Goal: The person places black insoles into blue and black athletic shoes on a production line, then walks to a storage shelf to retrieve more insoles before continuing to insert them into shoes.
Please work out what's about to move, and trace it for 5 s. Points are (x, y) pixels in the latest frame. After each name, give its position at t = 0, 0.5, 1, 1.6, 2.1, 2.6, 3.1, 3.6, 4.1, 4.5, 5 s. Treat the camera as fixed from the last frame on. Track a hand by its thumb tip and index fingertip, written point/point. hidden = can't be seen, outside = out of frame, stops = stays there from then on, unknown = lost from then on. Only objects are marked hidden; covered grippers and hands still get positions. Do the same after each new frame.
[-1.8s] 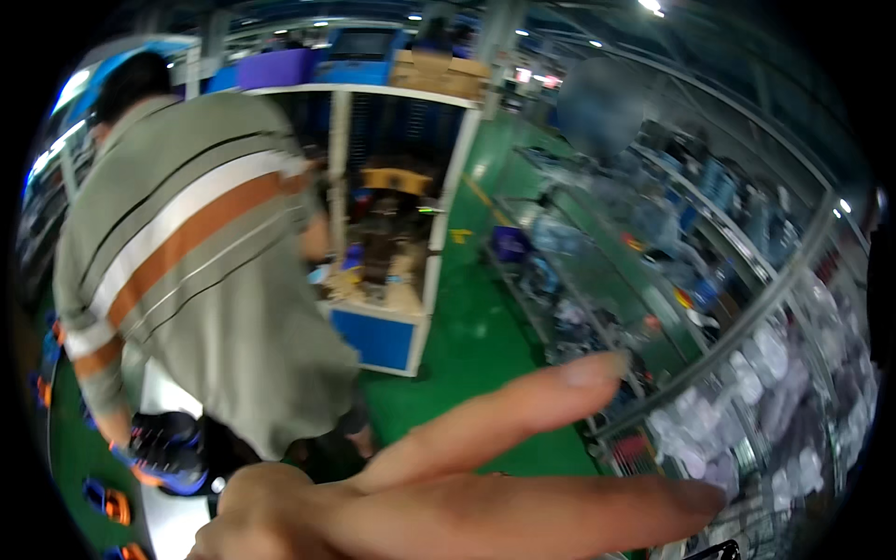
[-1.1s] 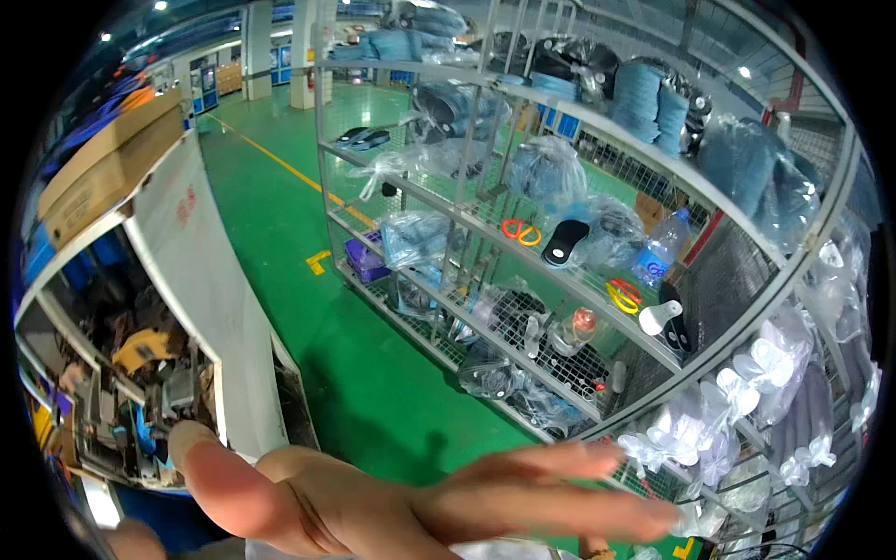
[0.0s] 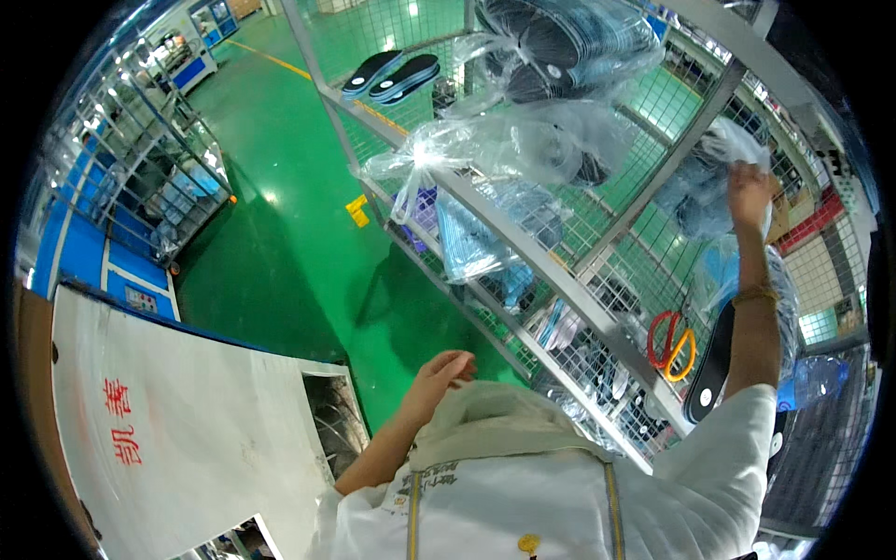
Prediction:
clear plastic bag of insoles: (711, 182) (735, 200) (796, 252) hidden (826, 289) (761, 240) (744, 227) (727, 240) (717, 241) (718, 244) (777, 312)
stack of black and blue insoles: hidden hidden hidden hidden hidden hidden hidden hidden (699, 196) (713, 212) (746, 238)
left hand: (462, 357)/(473, 359) (575, 277)/(585, 267) (686, 230)/(695, 206) (725, 283)/(754, 262) (633, 328)/(627, 309) (679, 224)/(666, 178) (709, 186)/(703, 185) (711, 173)/(700, 175) (703, 163)/(697, 166) (732, 182)/(730, 188) (745, 211)/(758, 223)
right hand: (731, 168)/(737, 165) (756, 234)/(761, 224) (754, 284)/(758, 280) (771, 289)/(784, 272) (745, 325)/(747, 324) (730, 329)/(730, 316) (720, 236)/(723, 226) (702, 215)/(706, 205) (716, 218)/(719, 208) (735, 225)/(734, 215) (667, 247)/(658, 234)

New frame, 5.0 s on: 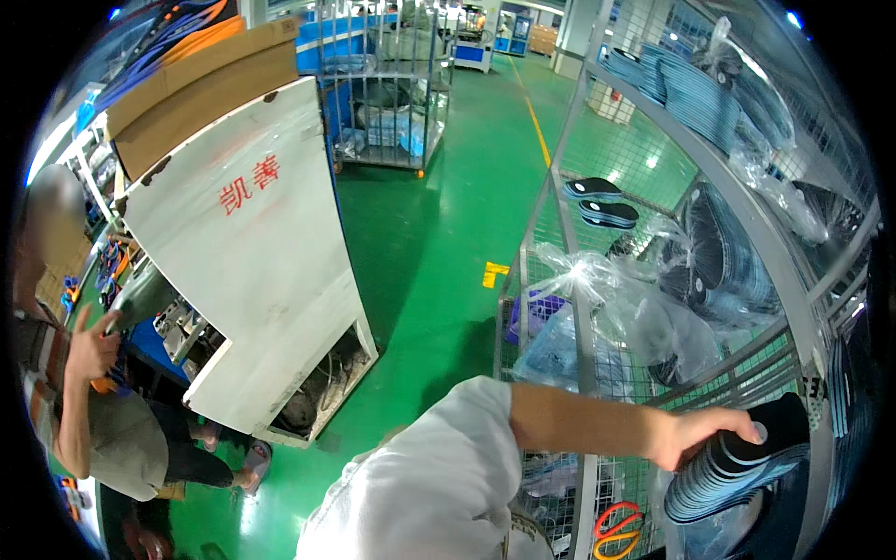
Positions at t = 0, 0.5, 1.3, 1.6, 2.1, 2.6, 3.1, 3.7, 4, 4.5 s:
stack of black and blue insoles: (735, 459) (398, 273) (222, 556) outside hidden hidden hidden hidden hidden hidden
stack of black and blue insoles: hidden hidden (387, 472) (267, 502) (137, 555) hidden (79, 481) hidden hidden hidden
left hand: (746, 435)/(751, 457) (498, 367)/(527, 386) (225, 549)/(243, 542) outside unknown
right hand: (677, 459)/(678, 449) (603, 461)/(602, 456) (384, 458)/(380, 461) (273, 501)/(280, 487) (135, 551)/(130, 532) unknown

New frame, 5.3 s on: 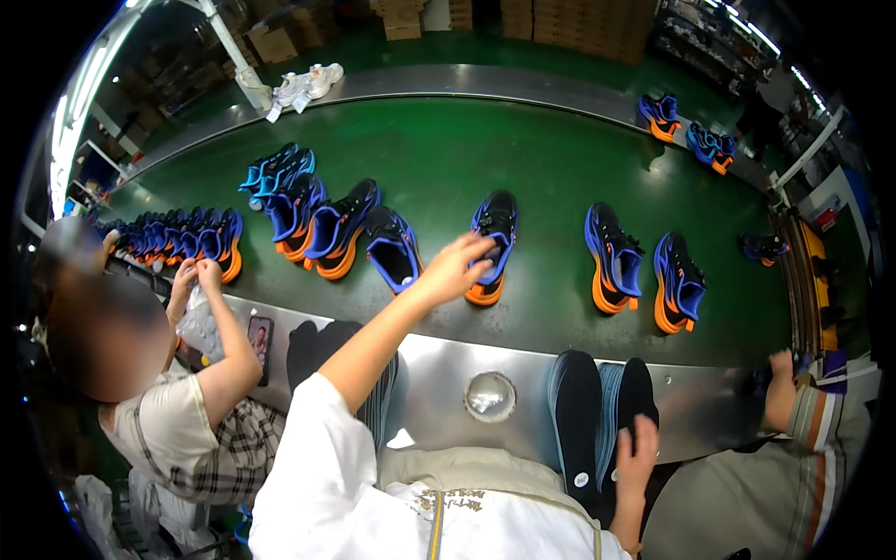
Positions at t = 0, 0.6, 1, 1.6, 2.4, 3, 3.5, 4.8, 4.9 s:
blue, black and orange sneaker: (491, 248) (539, 277) (546, 278) (543, 281) (549, 287) (544, 277) (544, 280) (538, 269) (538, 269)
blue, black and orange sneaker: (613, 258) (613, 258) (613, 258) (613, 258) (613, 258) (613, 258) (613, 258) (596, 282) (597, 281)
black insole with blue underside: hidden (612, 332) (556, 280) (556, 287) (559, 296) (553, 299) stops
left hand: (490, 269)/(494, 247) (546, 233)/(534, 248) (556, 239)/(540, 254) (552, 245)/(543, 256) (548, 251)/(536, 241) (554, 278)/(548, 260) (541, 267)/(540, 255) (611, 248)/(602, 261) (612, 249)/(602, 262)
right hand: (623, 436)/(638, 420) (616, 391)/(628, 377) (552, 294)/(558, 298) (557, 310)/(557, 310) (554, 318)/(558, 318) (564, 349)/(570, 342) (580, 352)/(586, 333) (630, 315)/(628, 319) (618, 304)/(617, 307)

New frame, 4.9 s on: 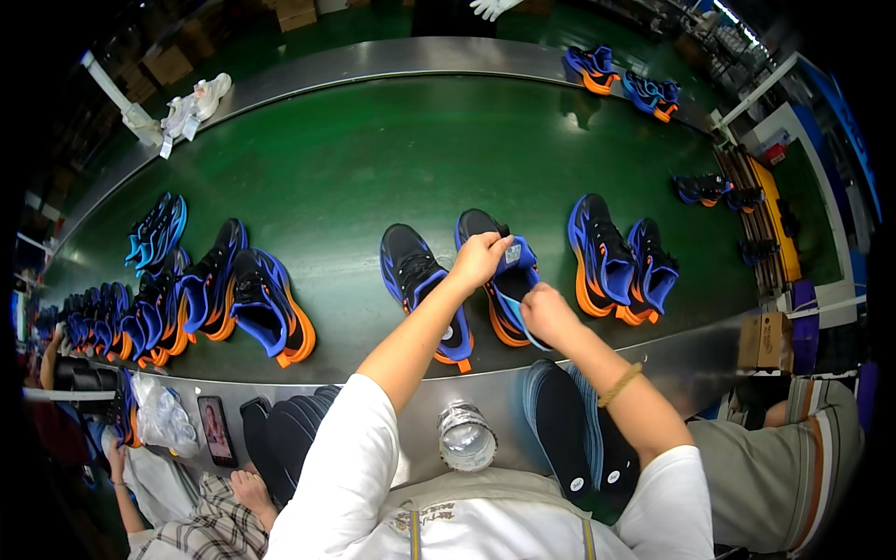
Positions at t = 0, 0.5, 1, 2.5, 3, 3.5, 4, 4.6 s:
blue, black and orange sneaker: (599, 255) (599, 255) (599, 255) (599, 255) (599, 255) (588, 263) (573, 273) (570, 272)
black insole with blue underside: (521, 314) (517, 297) (517, 294) (503, 289) stops
black insole with blue underside: hidden hidden hidden hidden (579, 414) (634, 392) (583, 285) (580, 288)
left hand: (509, 238)/(500, 254) (518, 241)/(508, 252) (516, 243)/(508, 254) (477, 268)/(477, 258) (546, 206)/(537, 214) (595, 222)/(580, 245) (576, 241)/(561, 268) (581, 241)/(569, 247)
right hand: (526, 305)/(527, 306) (529, 307)/(534, 305) (517, 295)/(521, 293) (527, 359)/(531, 336) (568, 474)/(590, 452) (630, 437)/(648, 409) (597, 306)/(599, 306) (586, 309)/(591, 308)

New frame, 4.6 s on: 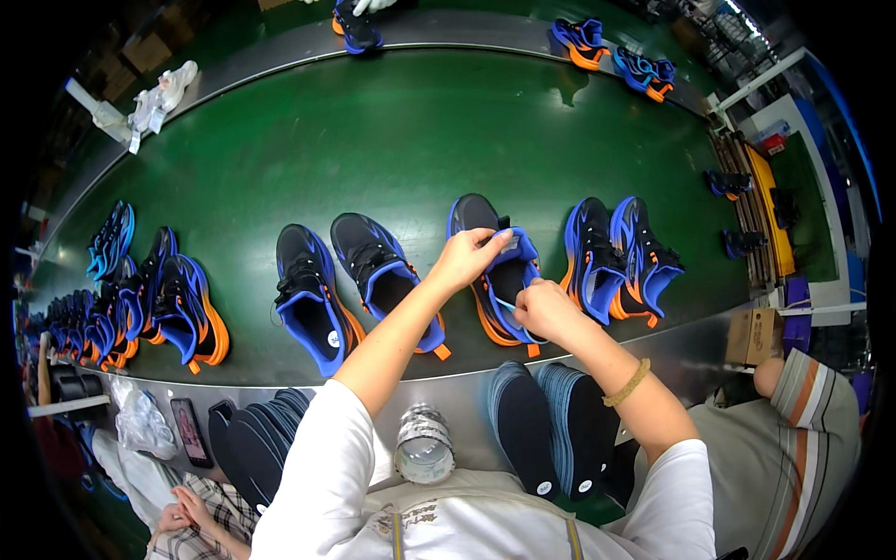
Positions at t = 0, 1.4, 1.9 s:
left hand: (507, 233)/(497, 239) (500, 261)/(496, 235) (479, 245)/(484, 219)
right hand: (515, 312)/(523, 310) (513, 336)/(520, 322) (514, 340)/(516, 326)

